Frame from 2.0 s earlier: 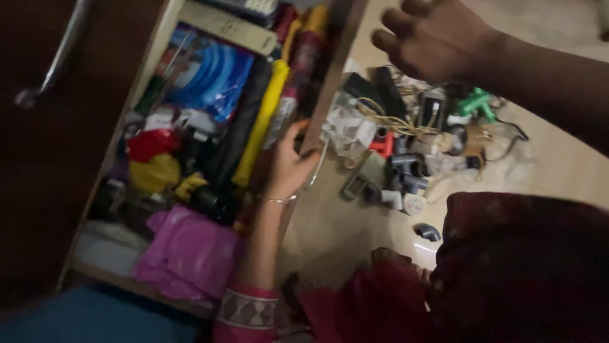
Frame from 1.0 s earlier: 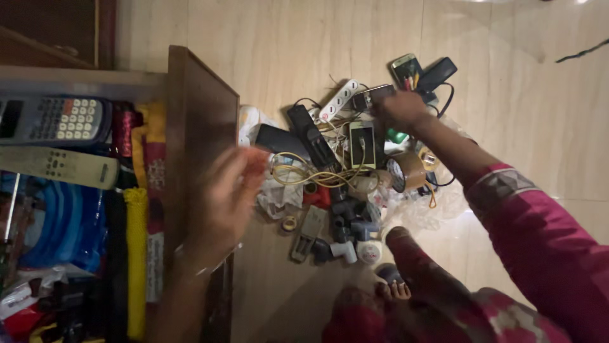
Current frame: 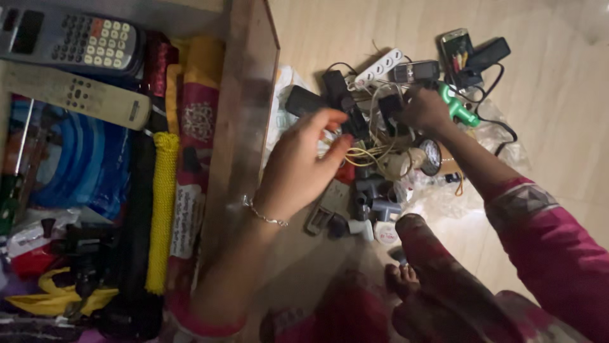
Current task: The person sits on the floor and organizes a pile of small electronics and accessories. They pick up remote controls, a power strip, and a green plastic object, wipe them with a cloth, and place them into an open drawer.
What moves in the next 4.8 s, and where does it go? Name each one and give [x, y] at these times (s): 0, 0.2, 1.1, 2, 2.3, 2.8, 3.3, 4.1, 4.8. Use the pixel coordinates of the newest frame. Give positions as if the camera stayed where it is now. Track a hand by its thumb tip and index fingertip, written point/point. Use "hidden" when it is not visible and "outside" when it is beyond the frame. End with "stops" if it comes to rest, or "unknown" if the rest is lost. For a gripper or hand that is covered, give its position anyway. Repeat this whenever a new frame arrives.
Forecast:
stack of white and black smartphones: [390, 111] [392, 104] [327, 117] [330, 120] [324, 122] [332, 128] [324, 138] hidden hidden
beige remote without battery cover: [328, 207] [328, 207] [328, 207] [328, 207] [328, 207] [328, 207] [328, 207] [367, 210] [404, 169]
coiled yellowish cable: [364, 155] [364, 155] [364, 155] [364, 155] [364, 155] [356, 151] [374, 114] [354, 140] [343, 109]
left hand: [349, 138]/[341, 117] [340, 142]/[327, 119] [332, 129]/[307, 100] [335, 144]/[306, 103] [336, 136]/[304, 97] [334, 150]/[318, 103] [330, 157]/[311, 104] [336, 157]/[341, 141] [394, 165]/[373, 137]
right hand: [393, 116]/[407, 106] [393, 112]/[403, 95] [464, 63]/[465, 72] [441, 88]/[449, 78] [440, 95]/[443, 87] [363, 161]/[366, 136] [392, 139]/[396, 122] [391, 215]/[395, 194] [466, 161]/[432, 158]

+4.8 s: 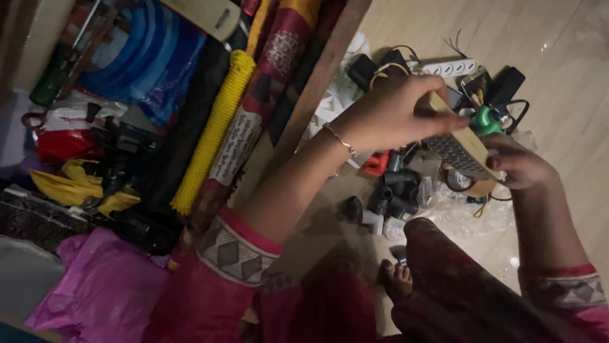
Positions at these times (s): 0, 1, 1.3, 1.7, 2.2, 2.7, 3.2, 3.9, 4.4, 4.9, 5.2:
beige remote without battery cover: [459, 141] [344, 145] [157, 108] [158, 86] [110, 70] [103, 81] [113, 73] [91, 91] [82, 76] [103, 69] [118, 72]
small white wiping cloth: hidden hidden [479, 154] [275, 300] [43, 227] [88, 205] [84, 198] [72, 183] [47, 190] [41, 174] [68, 161]
left hand: [459, 130]/[440, 101] [285, 105]/[323, 85] [117, 142]/[138, 96] [155, 121]/[154, 83] [111, 105]/[126, 72] [124, 108]/[117, 68] [125, 99]/[127, 64] [86, 110]/[104, 78] [85, 105]/[97, 80] [106, 102]/[123, 78] [119, 97]/[131, 77]
right hand: [496, 163]/[461, 154] [516, 141]/[504, 134] [505, 167]/[487, 140] [304, 309]/[256, 294] [117, 250]/[52, 248] [130, 220]/[85, 214] [129, 215]/[100, 210] [110, 197]/[77, 189] [80, 204]/[56, 194] [108, 199]/[35, 187] [118, 187]/[64, 177]

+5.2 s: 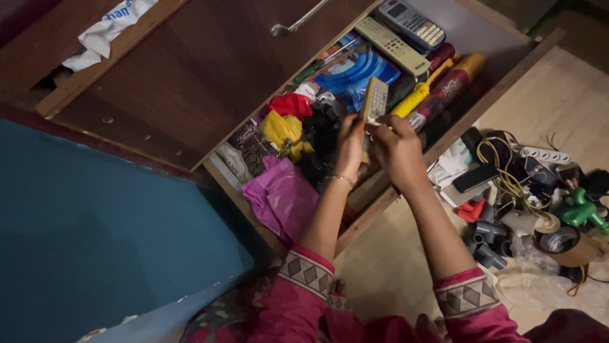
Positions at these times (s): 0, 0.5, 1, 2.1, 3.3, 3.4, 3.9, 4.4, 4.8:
beige remote without battery cover: [374, 109] [372, 109] [375, 108] [382, 127] [380, 113] [372, 119] [379, 123] [376, 119] [358, 114]
small white wiping cloth: [374, 123] [366, 123] [376, 118] [413, 108] [387, 126] [399, 120] [388, 124] [386, 133] [373, 150]
left hand: [360, 120]/[365, 116] [353, 123]/[360, 119] [361, 115]/[362, 113] [380, 123]/[382, 121] [381, 115]/[366, 101] [367, 112]/[366, 105] [369, 115]/[384, 114] [370, 113]/[374, 112] [353, 113]/[360, 109]
right hand: [378, 143]/[370, 127] [373, 141]/[366, 126] [380, 137]/[375, 122] [414, 118]/[419, 111] [400, 131]/[397, 121] [400, 128]/[400, 122] [387, 134]/[389, 121] [388, 140]/[387, 131] [379, 155]/[377, 145]

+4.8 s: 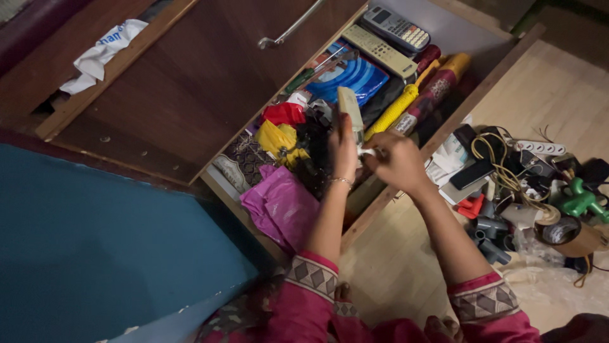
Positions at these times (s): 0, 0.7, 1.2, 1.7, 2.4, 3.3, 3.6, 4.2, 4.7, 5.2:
beige remote without battery cover: [350, 118] [350, 124] [351, 121] [345, 123] [361, 126] [381, 132] [382, 137] [408, 152] [414, 153] [423, 150]
small white wiping cloth: [366, 152] [366, 156] [369, 145] [367, 140] [384, 137] [389, 115] [394, 93] [434, 129] [438, 129] [453, 126]
left hand: [345, 117]/[351, 114] [344, 122]/[342, 113] [348, 122]/[343, 113] [341, 119]/[345, 115] [350, 119]/[357, 111] [383, 129]/[378, 118] [382, 128]/[381, 124] [392, 143]/[420, 157] [398, 151]/[414, 141] [406, 149]/[415, 131]
right hand: [373, 157]/[371, 147] [373, 163]/[369, 153] [370, 154]/[369, 143] [370, 146]/[369, 133] [380, 139]/[382, 132] [392, 120]/[389, 108] [398, 119]/[394, 99] [450, 148]/[438, 129] [442, 157]/[431, 132] [452, 140]/[451, 123]

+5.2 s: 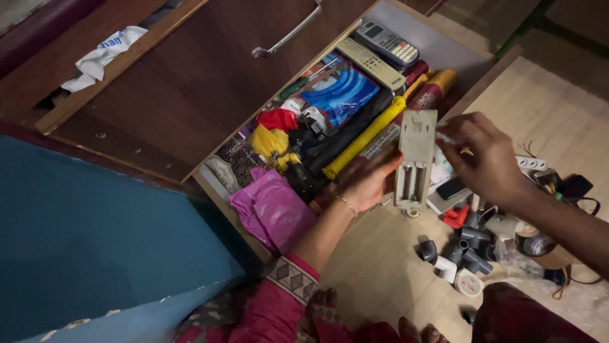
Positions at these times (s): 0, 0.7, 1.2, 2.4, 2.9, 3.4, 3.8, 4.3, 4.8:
beige remote without battery cover: [415, 158] [399, 144] [384, 135] [402, 66] [373, 51] [373, 50] [370, 49] [369, 62] [369, 62]
small white wiping cloth: [443, 135] [425, 181] [428, 171] hidden hidden hidden hidden hidden hidden
left hand: [399, 156]/[408, 140] [384, 142]/[388, 126] [374, 140]/[373, 124] [404, 158]/[399, 138] [408, 166]/[404, 144] [407, 166]/[403, 145] [407, 166]/[403, 146] [406, 169]/[404, 150] [404, 176]/[395, 157]
right hand: [442, 149]/[442, 132] [433, 192]/[428, 175] [438, 190]/[435, 174] [425, 86]/[435, 67] [382, 66]/[391, 57] [385, 75]/[392, 61] [385, 73]/[390, 60] [446, 91]/[434, 90] [581, 249]/[574, 237]

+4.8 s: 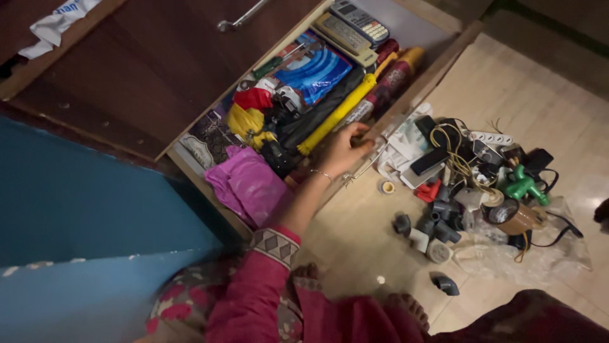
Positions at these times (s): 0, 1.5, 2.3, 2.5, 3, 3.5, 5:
stack of white and black smartphones: [425, 166] [463, 151] [470, 168] [470, 167] [468, 163] [468, 163] hidden
coiled yellowish cable: [455, 155] [455, 155] [455, 155] [462, 160] [446, 170] [440, 185] [479, 197]
remote with white face and black back: hidden [474, 130] [474, 130] [474, 130] [474, 130] [450, 165] [439, 185]
brown packing tape roll: [512, 216] [512, 216] [512, 216] [512, 216] [515, 217] [525, 236] hidden
wooden drawer: [309, 110] [264, 121] stops
left hand: [374, 143]/[366, 127] [448, 170]/[449, 143] [469, 158]/[465, 152] [473, 165]/[493, 149] [466, 195]/[470, 176] [459, 179]/[435, 167] [437, 188]/[442, 176]
right hand: [535, 204]/[530, 195] [526, 234]/[528, 229] [526, 230]/[525, 223] [523, 233]/[522, 225] [522, 234]/[520, 227] [523, 251]/[525, 244] [523, 238]/[519, 224]

